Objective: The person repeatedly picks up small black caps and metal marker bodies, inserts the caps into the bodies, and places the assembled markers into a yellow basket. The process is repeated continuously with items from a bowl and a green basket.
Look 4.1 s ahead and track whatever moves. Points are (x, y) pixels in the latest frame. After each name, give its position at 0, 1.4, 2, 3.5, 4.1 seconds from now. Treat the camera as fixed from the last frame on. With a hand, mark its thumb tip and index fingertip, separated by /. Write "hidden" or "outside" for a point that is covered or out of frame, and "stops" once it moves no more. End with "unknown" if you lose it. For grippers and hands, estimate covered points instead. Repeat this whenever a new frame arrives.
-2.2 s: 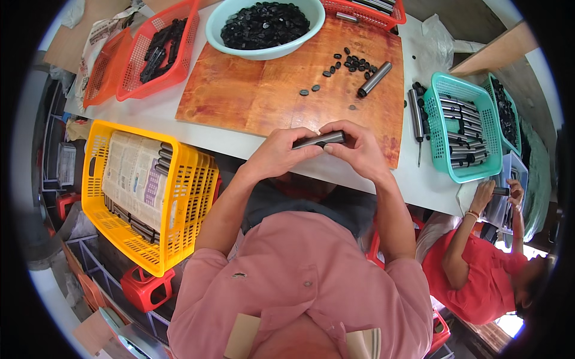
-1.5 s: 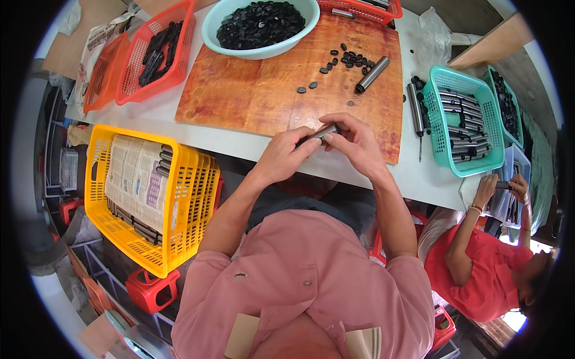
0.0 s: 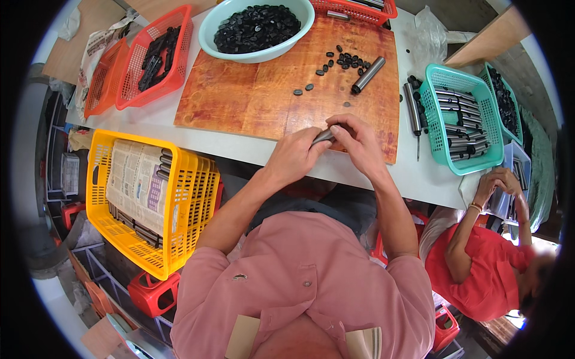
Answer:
silver metal marker body: (323, 136) (320, 118) (321, 125) (318, 120) (164, 172)
left hand: (328, 145)/(320, 137) (322, 123)/(317, 113) (322, 129)/(316, 119) (320, 126)/(316, 114) (172, 184)/(162, 171)
right hand: (333, 130)/(328, 123) (322, 84)/(328, 85) (322, 85)/(328, 88) (330, 80)/(331, 84) (337, 75)/(340, 82)

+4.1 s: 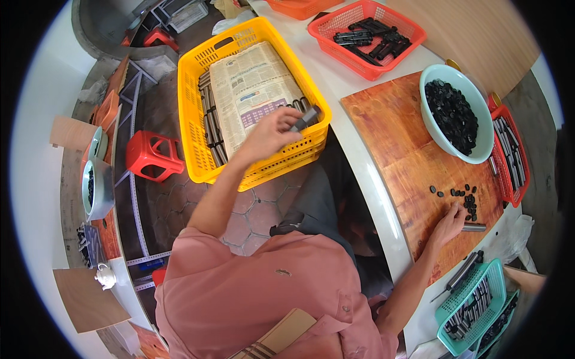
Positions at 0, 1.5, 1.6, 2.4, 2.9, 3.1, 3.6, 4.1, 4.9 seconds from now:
silver metal marker body: (304, 120) (284, 121) stops
silver metal marker body: (471, 227) (463, 228) (462, 227) (430, 229) (427, 187) (426, 188) (424, 185) (424, 186) (426, 190)
small black oval cap: (440, 194) (440, 194) (440, 194) (440, 194) (440, 194) (440, 194) (440, 194) (435, 208) (433, 209)
left hand: (301, 136)/(302, 117) (272, 102)/(282, 92) (276, 100)/(286, 90) (431, 223)/(432, 228) (427, 173)/(433, 183) (428, 175)/(434, 185) (429, 174)/(434, 181) (427, 175)/(433, 183) (430, 180)/(434, 189)
right hand: (456, 203)/(451, 207) (461, 236)/(469, 227) (460, 236)/(468, 228) (419, 243)/(434, 243) (348, 351)/(345, 354) (355, 358)/(358, 354) (446, 208)/(451, 198) (433, 214)/(437, 210) (432, 216)/(437, 210)

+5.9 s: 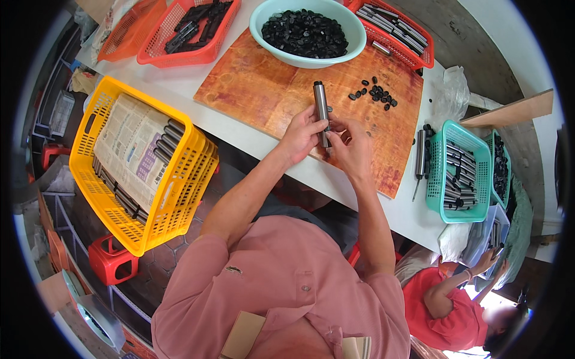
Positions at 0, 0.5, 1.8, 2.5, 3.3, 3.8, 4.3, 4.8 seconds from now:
silver metal marker body: (322, 115) (318, 127) (329, 156) (329, 170) (347, 132) (345, 137) (343, 138) (341, 141)
left hand: (326, 120)/(329, 108) (322, 135)/(324, 117) (327, 158)/(322, 166) (334, 157)/(336, 176) (344, 142)/(344, 130) (341, 144)/(344, 131) (344, 145)/(343, 134) (343, 148)/(340, 138)
right hand: (330, 133)/(335, 123) (330, 142)/(333, 129) (337, 156)/(335, 145) (339, 157)/(338, 148) (361, 135)/(360, 125) (358, 141)/(358, 132) (349, 114)/(351, 114) (355, 109)/(357, 110)

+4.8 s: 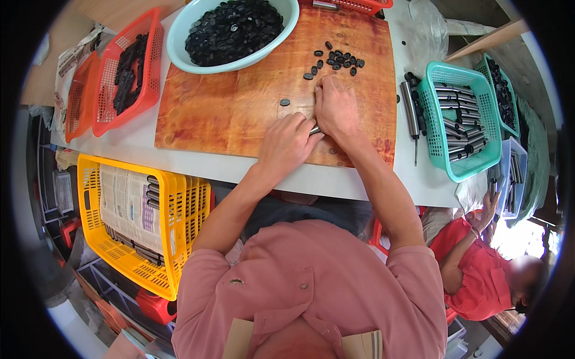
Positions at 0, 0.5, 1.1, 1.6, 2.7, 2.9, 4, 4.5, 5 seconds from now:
silver metal marker body: (314, 130) (315, 134) (278, 137) (155, 204) (152, 223) stops
silver metal marker body: (410, 109) (410, 109) (410, 109) (410, 109) (410, 109) (410, 109) (407, 112) (285, 137) (285, 135)
small black oval cap: (308, 76) (308, 76) (308, 76) (308, 76) (308, 76) (308, 76) (308, 76) (308, 76) (316, 89)
left hand: (319, 137)/(311, 128) (320, 139)/(312, 132) (281, 123)/(290, 118) (173, 201)/(158, 186) (171, 221)/(169, 212) (169, 220)/(167, 211) (306, 177)/(313, 172) (281, 130)/(291, 125) (280, 129)/(288, 122)
right hand: (319, 87)/(322, 88) (321, 91)/(323, 89) (336, 76)/(334, 80) (337, 75)/(338, 84) (325, 83)/(328, 86) (349, 87)/(350, 85) (408, 122)/(415, 121) (314, 142)/(315, 135) (318, 94)/(311, 83)

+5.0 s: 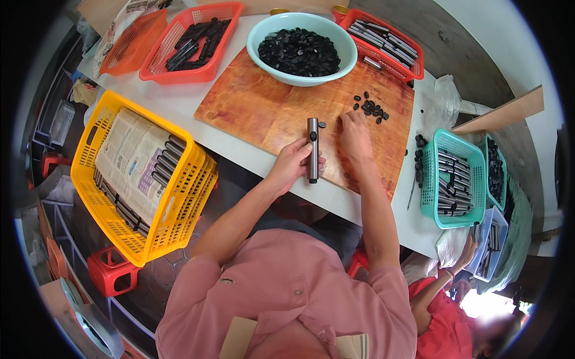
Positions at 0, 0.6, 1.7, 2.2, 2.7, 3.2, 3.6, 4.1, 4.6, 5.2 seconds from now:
silver metal marker body: (313, 150) (329, 142) (329, 148) (326, 151) (326, 152) (325, 157) (295, 154) (336, 142) stops
small black oval cap: (347, 124) (350, 138) (338, 137) hidden hidden hidden hidden hidden hidden hidden
left hand: (310, 144)/(317, 142) (327, 135)/(333, 136) (331, 140)/(338, 130) (332, 135)/(338, 142) (332, 135)/(339, 147) (330, 141)/(336, 151) (299, 135)/(309, 145) (338, 147)/(344, 133) (336, 152)/(343, 139) (340, 152)/(338, 143)
right hand: (345, 130)/(343, 118) (351, 142)/(354, 136) (341, 143)/(342, 133) (341, 147)/(344, 138) (360, 144)/(364, 135) (353, 145)/(354, 136) (329, 136)/(336, 120) (355, 139)/(353, 132) (351, 150)/(351, 140) (342, 121)/(345, 127)

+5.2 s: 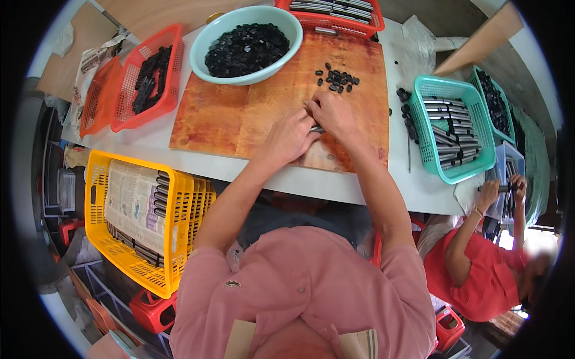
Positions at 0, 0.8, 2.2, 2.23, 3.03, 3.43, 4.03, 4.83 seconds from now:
silver metal marker body: (313, 129) (313, 135) (164, 217) (164, 215) (161, 219) stops
left hand: (317, 135)/(312, 126) (317, 145)/(311, 137) (171, 227)/(172, 221) (170, 226)/(171, 219) (160, 213)/(164, 216) (157, 215)/(157, 213) (145, 212)/(146, 212) (207, 170)/(210, 165)
right hand: (310, 102)/(317, 106) (312, 102)/(318, 108) (328, 87)/(334, 100) (328, 88)/(334, 101) (328, 92)/(333, 102) (318, 94)/(321, 100) (374, 113)/(377, 99) (438, 135)/(437, 122)

